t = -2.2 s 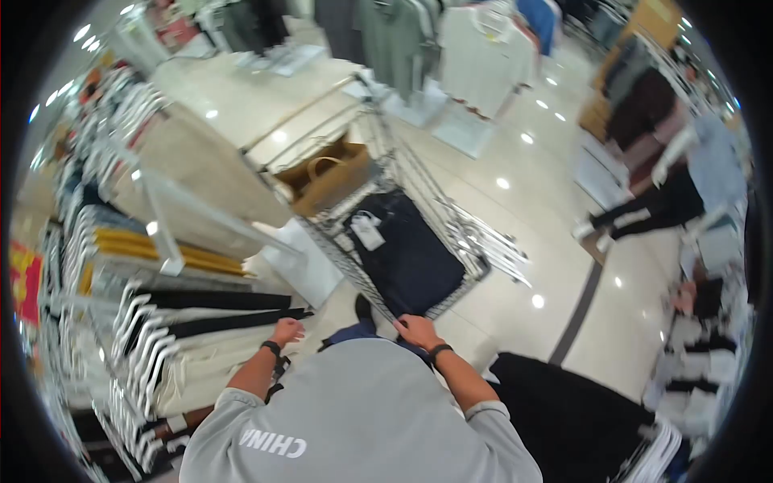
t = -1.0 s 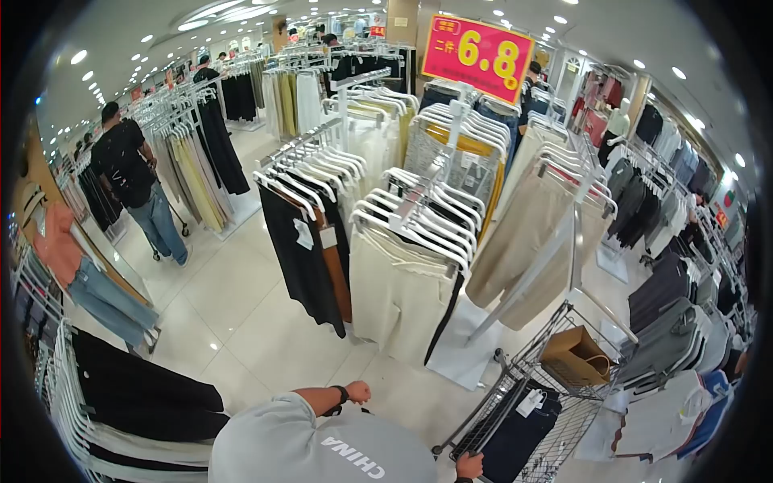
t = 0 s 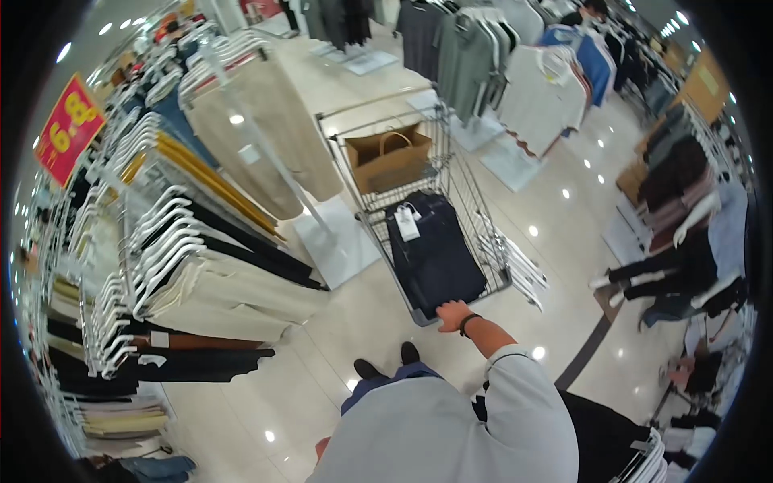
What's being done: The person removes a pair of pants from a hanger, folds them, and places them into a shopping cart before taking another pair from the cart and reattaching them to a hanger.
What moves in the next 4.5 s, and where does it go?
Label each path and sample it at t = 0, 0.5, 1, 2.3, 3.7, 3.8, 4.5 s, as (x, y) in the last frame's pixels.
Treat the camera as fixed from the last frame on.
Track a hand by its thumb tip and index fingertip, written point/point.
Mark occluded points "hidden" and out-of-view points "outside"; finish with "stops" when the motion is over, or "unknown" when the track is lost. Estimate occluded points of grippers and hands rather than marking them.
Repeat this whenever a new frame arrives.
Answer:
metal wire shopping cart: (417, 211) (420, 215) (418, 217) (430, 232) (402, 304) (399, 306) (370, 341)
left hand: (336, 439)/(333, 437) (302, 400)/(306, 399) (312, 404)/(314, 405) (278, 379)/(280, 381) (234, 382)/(233, 385) (240, 381)/(240, 383) (305, 364)/(305, 351)
right hand: (441, 330)/(442, 316) (470, 316)/(477, 303) (463, 315)/(473, 306) (416, 343)/(425, 340) (353, 395)/(358, 376) (349, 399)/(354, 380) (305, 419)/(322, 416)

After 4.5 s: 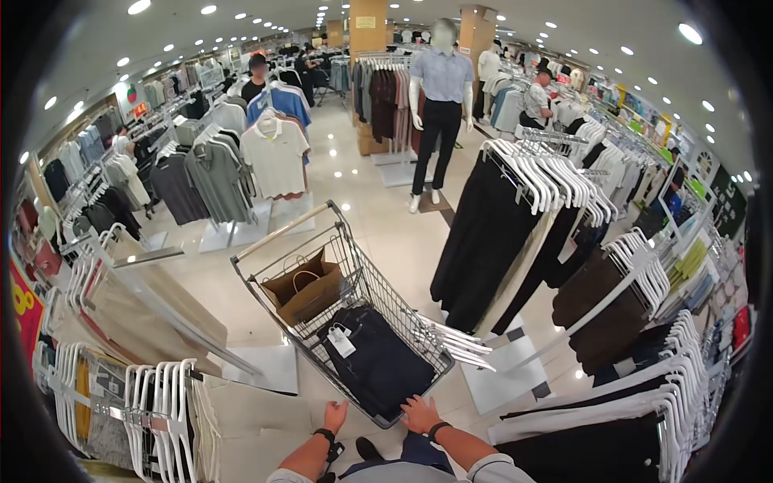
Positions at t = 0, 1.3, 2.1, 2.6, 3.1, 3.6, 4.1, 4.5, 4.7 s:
metal wire shopping cart: (348, 324) (387, 332) (383, 311) (378, 298) (374, 291) (375, 292) (377, 287) (380, 282) (380, 281)
left hand: (347, 401)/(336, 402) (352, 387)/(348, 389) (340, 351)/(338, 352) (335, 332)/(332, 334) (335, 328)/(332, 330) (339, 327)/(337, 331) (342, 322)/(340, 325) (346, 316)/(343, 318) (346, 316)/(344, 318)
right hand: (402, 420)/(403, 405) (434, 431)/(440, 426) (411, 410)/(418, 406) (401, 390)/(408, 389) (400, 384)/(406, 381) (405, 383)/(414, 378) (407, 377)/(417, 371) (410, 368)/(419, 363) (411, 366)/(419, 362)

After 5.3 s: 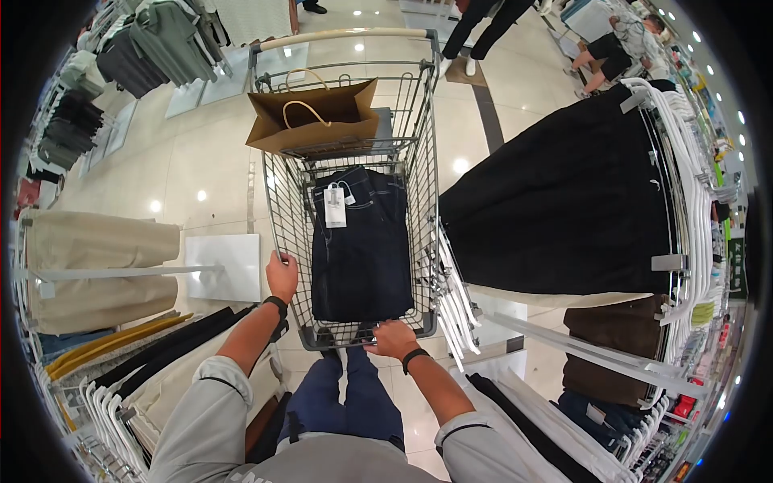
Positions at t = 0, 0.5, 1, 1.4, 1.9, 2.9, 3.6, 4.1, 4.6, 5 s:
metal wire shopping cart: (353, 197) (349, 198) (346, 204) (356, 212) (352, 223) (356, 253) (346, 241) (355, 238) (367, 242) (368, 256)
left hand: (288, 256)/(285, 259) (286, 256)/(283, 258) (286, 258)/(284, 256) (294, 266)/(290, 264) (288, 299)/(290, 306) (327, 374)/(324, 355) (328, 370)/(329, 356) (330, 361)/(332, 347) (334, 356)/(336, 337) (310, 368)/(314, 357)
right hand: (367, 348)/(382, 337) (363, 345)/(380, 336) (369, 356)/(379, 344) (377, 447)/(376, 452) (378, 416)/(378, 416) (397, 445)/(394, 445) (384, 444)/(387, 443) (378, 449)/(375, 447) (374, 449)/(372, 448) (394, 452)/(390, 449)

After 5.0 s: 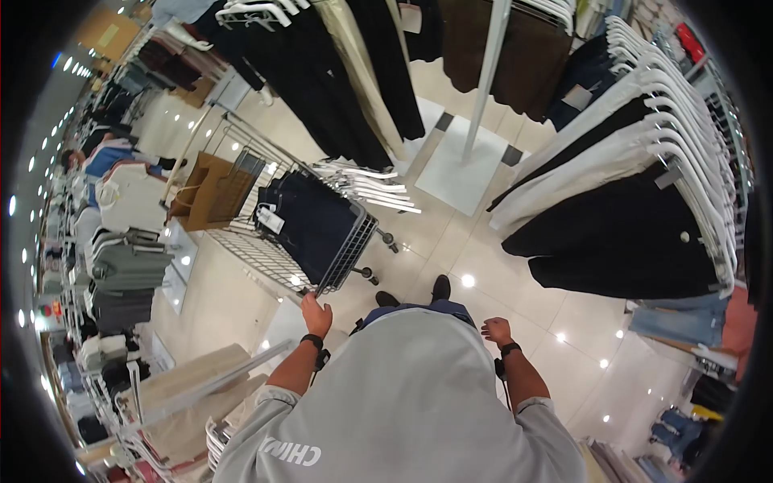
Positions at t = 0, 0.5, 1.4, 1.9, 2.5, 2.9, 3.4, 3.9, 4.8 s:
metal wire shopping cart: (272, 208) (273, 213) (266, 217) (257, 212) (257, 206) (257, 203) (256, 205) stops
left hand: (324, 305)/(314, 292) (334, 319)/(326, 313) (304, 292)/(301, 301) (311, 290)/(303, 294) stops
right hand: (485, 321)/(482, 322) (490, 296)/(489, 297) (485, 301)/(485, 300) (455, 259)/(455, 263) (425, 214)/(429, 221) (430, 207)/(434, 212) (428, 214)/(432, 221) (438, 215)/(444, 216) (392, 206)/(403, 208)

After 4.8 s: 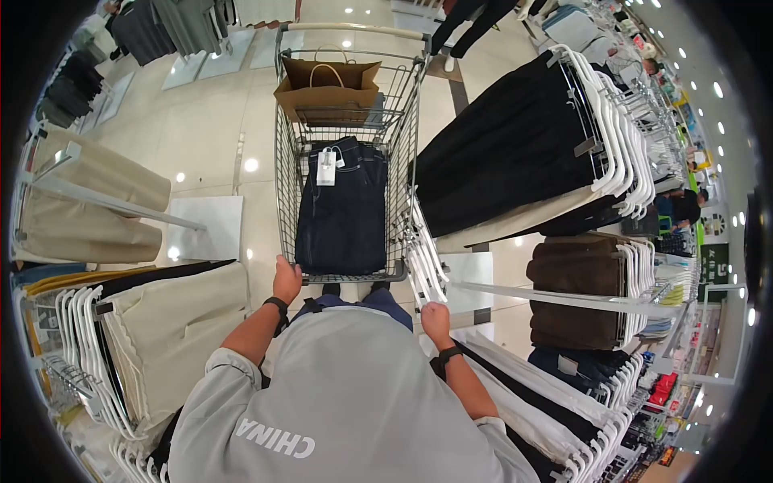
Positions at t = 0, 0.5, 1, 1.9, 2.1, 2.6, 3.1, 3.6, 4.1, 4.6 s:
right hand: (426, 306)/(428, 314) (410, 273)/(427, 290) (335, 357)/(388, 362) outside outside outside (352, 398)/(392, 394) (423, 331)/(427, 342) (421, 367)/(422, 375) (445, 301)/(444, 316)

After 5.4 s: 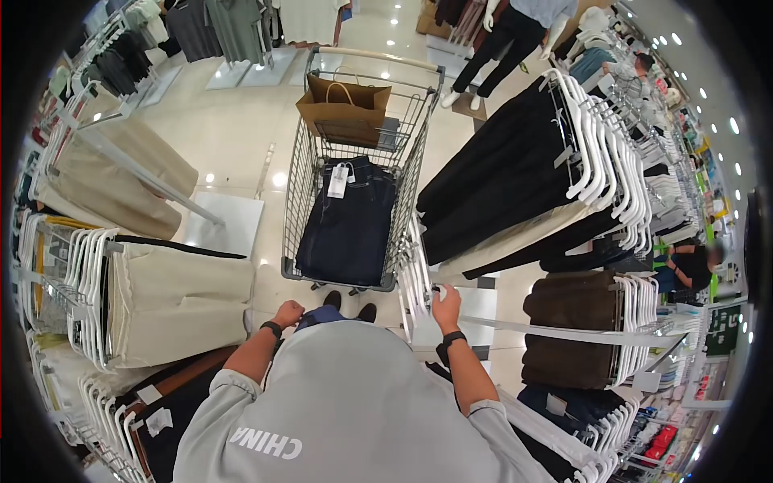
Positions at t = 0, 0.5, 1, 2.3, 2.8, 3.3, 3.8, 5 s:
left hand: (302, 308)/(302, 315) (296, 338)/(293, 345) (303, 342)/(298, 347) (298, 340)/(293, 344) (293, 338)/(291, 343) (297, 336)/(291, 340) (295, 335)/(290, 338) (290, 334)/(288, 337)
right hand: (439, 291)/(445, 284) (433, 290)/(438, 284) (428, 285)/(430, 281) (425, 284)/(426, 284) (423, 281)/(426, 278) (425, 282)/(426, 282) (427, 285)/(428, 282) (425, 274)/(427, 282)

